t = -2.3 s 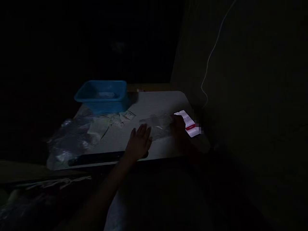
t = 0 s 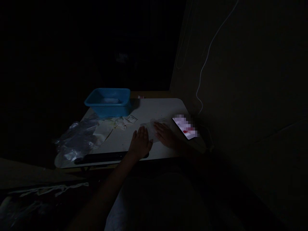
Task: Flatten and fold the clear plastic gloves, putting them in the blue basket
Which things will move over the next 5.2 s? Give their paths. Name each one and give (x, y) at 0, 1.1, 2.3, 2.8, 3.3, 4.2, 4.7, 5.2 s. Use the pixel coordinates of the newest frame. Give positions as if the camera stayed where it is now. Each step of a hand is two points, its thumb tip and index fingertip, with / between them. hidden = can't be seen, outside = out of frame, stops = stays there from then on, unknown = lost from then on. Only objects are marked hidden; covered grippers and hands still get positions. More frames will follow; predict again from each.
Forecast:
left hand: (151, 140)/(147, 130) (149, 140)/(144, 130) (152, 135)/(146, 126) (152, 135)/(145, 125) (152, 135)/(146, 125) (154, 141)/(156, 132) (149, 139)/(154, 134) (139, 126)/(138, 126)
right hand: (155, 134)/(152, 127) (159, 130)/(161, 121) (160, 132)/(161, 124) (160, 131)/(162, 123) (162, 142)/(158, 137) (162, 137)/(161, 139) (159, 135)/(158, 136) (157, 124)/(158, 130)

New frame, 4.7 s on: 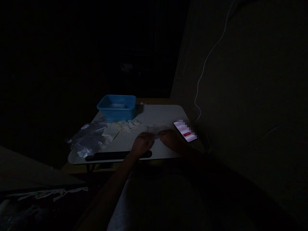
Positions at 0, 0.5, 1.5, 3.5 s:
left hand: (152, 140)/(156, 136) (144, 128)/(142, 128) (147, 122)/(146, 124) (147, 123)/(148, 123)
right hand: (161, 137)/(160, 138) (159, 127)/(160, 131) unknown

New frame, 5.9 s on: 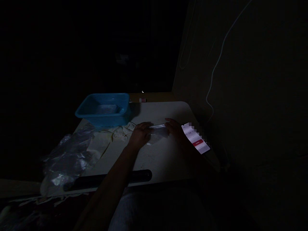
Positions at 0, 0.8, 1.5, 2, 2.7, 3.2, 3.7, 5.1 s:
clear plastic glove: (158, 133) (157, 133) (157, 133) (152, 131) (162, 131) (159, 132) stops
left hand: (149, 134)/(155, 131) (154, 133)/(155, 127) (150, 133)/(151, 124) (174, 128)/(168, 123) (161, 130)/(159, 125) (155, 132)/(152, 124) (154, 133)/(149, 124) (152, 136)/(149, 127)

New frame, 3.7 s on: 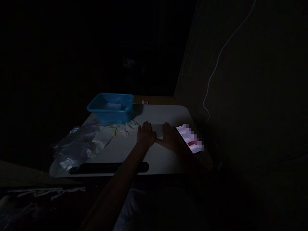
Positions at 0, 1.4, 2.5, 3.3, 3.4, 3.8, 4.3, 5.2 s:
left hand: (154, 131)/(150, 123) (152, 134)/(149, 126) (153, 125)/(151, 128) stops
right hand: (154, 138)/(163, 125) (163, 130)/(162, 128) (162, 130)/(161, 127) (160, 120)/(159, 125) (162, 122)/(161, 126) (189, 145)/(180, 148) unknown

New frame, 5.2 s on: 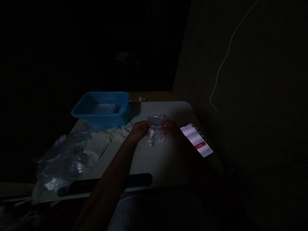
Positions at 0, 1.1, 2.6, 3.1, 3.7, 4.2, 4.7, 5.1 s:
left hand: (153, 125)/(152, 128) (149, 129)/(152, 129) (153, 132)/(151, 123) stops

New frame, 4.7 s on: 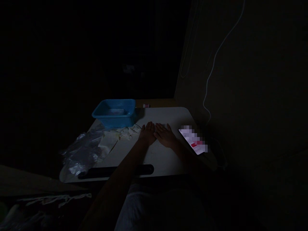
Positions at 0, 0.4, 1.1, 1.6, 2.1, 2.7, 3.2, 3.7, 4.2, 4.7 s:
right hand: (154, 133)/(154, 127) (154, 133)/(154, 127) (154, 132)/(158, 125) (165, 126)/(162, 121) (161, 125)/(161, 123) (162, 126)/(161, 118) (162, 125)/(162, 117) unknown

